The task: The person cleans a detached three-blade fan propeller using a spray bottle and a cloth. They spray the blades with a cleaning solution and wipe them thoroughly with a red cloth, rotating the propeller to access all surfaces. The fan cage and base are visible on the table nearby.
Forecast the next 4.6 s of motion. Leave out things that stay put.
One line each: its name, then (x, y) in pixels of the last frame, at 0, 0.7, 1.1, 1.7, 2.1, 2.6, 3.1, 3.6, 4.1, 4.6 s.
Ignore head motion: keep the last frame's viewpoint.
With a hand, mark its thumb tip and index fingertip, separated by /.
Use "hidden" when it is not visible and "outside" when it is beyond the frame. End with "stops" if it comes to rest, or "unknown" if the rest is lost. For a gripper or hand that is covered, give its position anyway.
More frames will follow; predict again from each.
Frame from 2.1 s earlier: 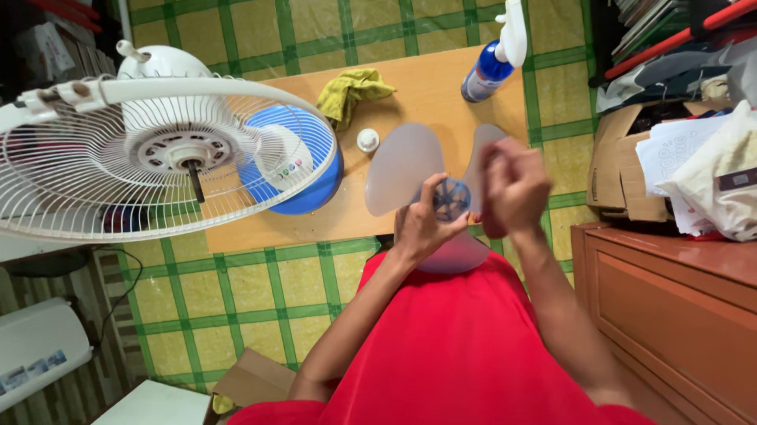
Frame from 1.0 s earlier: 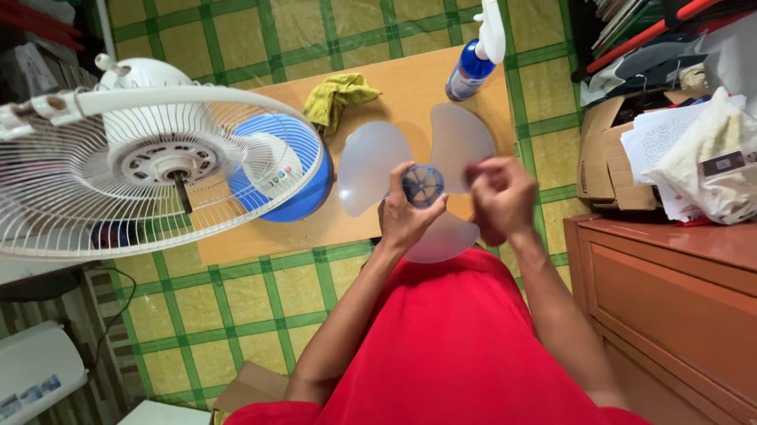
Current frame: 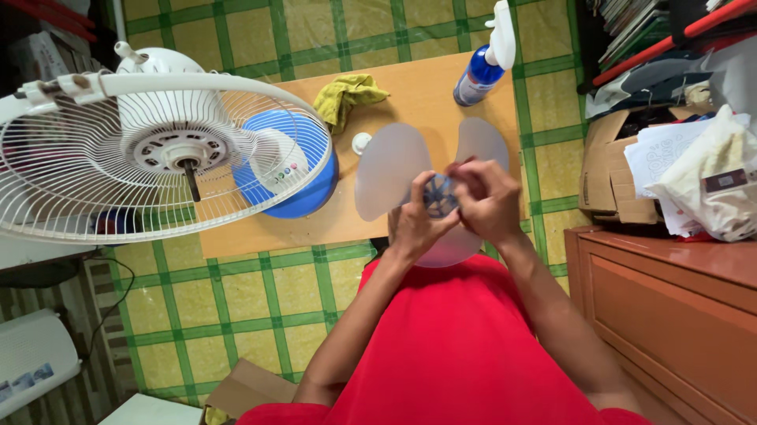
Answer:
translucent three-blade fan propeller: (439, 196) (443, 206) (451, 214) (458, 212) (455, 202) (459, 204) (449, 192) (453, 194) (452, 208) (453, 204)
dark red cloth: (470, 183) (444, 150) (425, 152) (451, 144) (475, 162) (457, 139) (457, 142) (455, 154) (443, 150) (450, 150)
left hand: (455, 210)/(428, 172) (457, 227)/(445, 190) (463, 231)/(455, 204) (465, 231)/(458, 199) (469, 226)/(456, 205) (466, 223)/(460, 191) (463, 220)/(455, 202) (458, 215)/(449, 195) (463, 231)/(453, 204) (458, 220)/(451, 193)
right hand: (472, 167)/(481, 157) (431, 156)/(433, 148) (414, 159)/(410, 151) (435, 146)/(433, 140) (423, 166)/(426, 158) (433, 145)/(434, 140) (406, 182)/(402, 173) (401, 184)/(400, 174) (409, 175)/(408, 165) (409, 197)/(406, 186)

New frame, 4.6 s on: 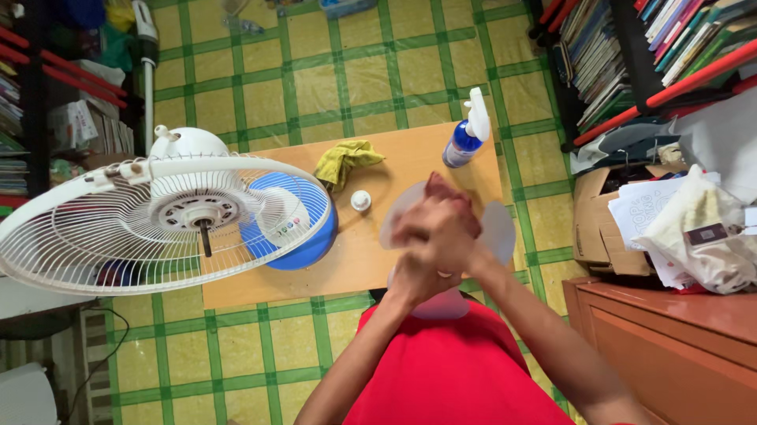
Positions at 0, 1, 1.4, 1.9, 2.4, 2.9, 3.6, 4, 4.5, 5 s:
translucent three-blade fan propeller: (448, 249) (452, 252) (438, 243) (437, 251) (448, 248) (443, 250) (444, 240) (424, 235) stops
dark red cloth: (444, 201) (444, 191) (434, 218) (416, 197) (386, 236) (401, 212) (409, 219) (469, 212) (450, 222) (471, 190)
left hand: (453, 265)/(446, 239) (460, 275)/(455, 244) (452, 269)/(442, 246) (451, 269)/(440, 255) (442, 252)/(432, 228) (440, 261)/(425, 238) (445, 257)/(430, 222) (439, 252)/(419, 214) (446, 257)/(428, 218) (441, 253)/(418, 217)
right hand: (407, 242)/(404, 232) (418, 212)/(418, 202) (398, 219)/(400, 208) (397, 219)/(404, 194) (381, 264)/(371, 234) (397, 243)/(389, 215) (407, 252)/(410, 209) (450, 229)/(459, 205) (449, 223)/(469, 201) (465, 198)/(471, 184)

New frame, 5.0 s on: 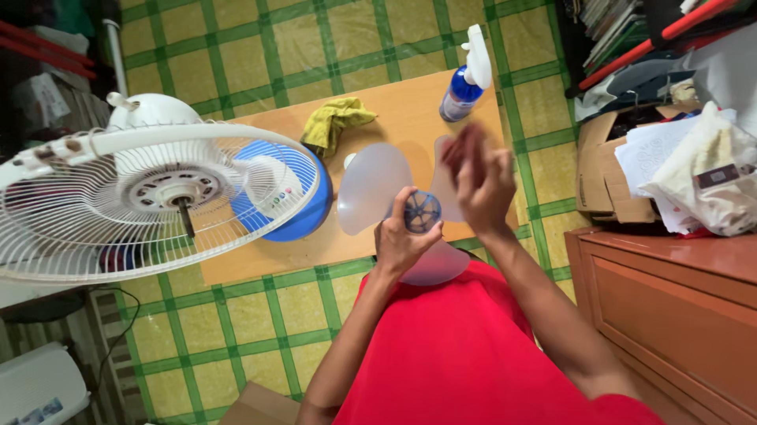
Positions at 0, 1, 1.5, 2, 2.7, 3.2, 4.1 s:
translucent three-blade fan propeller: (421, 211) (403, 202) (416, 189) (418, 205) (403, 181) (404, 180) (425, 189)
dark red cloth: (466, 155) (437, 179) (446, 169) (460, 206) (425, 228) (465, 190) (436, 235)
left hand: (439, 224)/(411, 189) (391, 195)/(396, 182) (404, 195)/(399, 174) (396, 193)/(401, 184) (398, 193)/(385, 172) (401, 191)/(384, 170) (410, 186)/(444, 187)
right hand: (460, 165)/(466, 149) (447, 183)/(451, 165) (449, 175)/(456, 157) (441, 237)/(431, 217) (427, 242)/(431, 222) (452, 197)/(466, 187) (440, 222)/(443, 211)

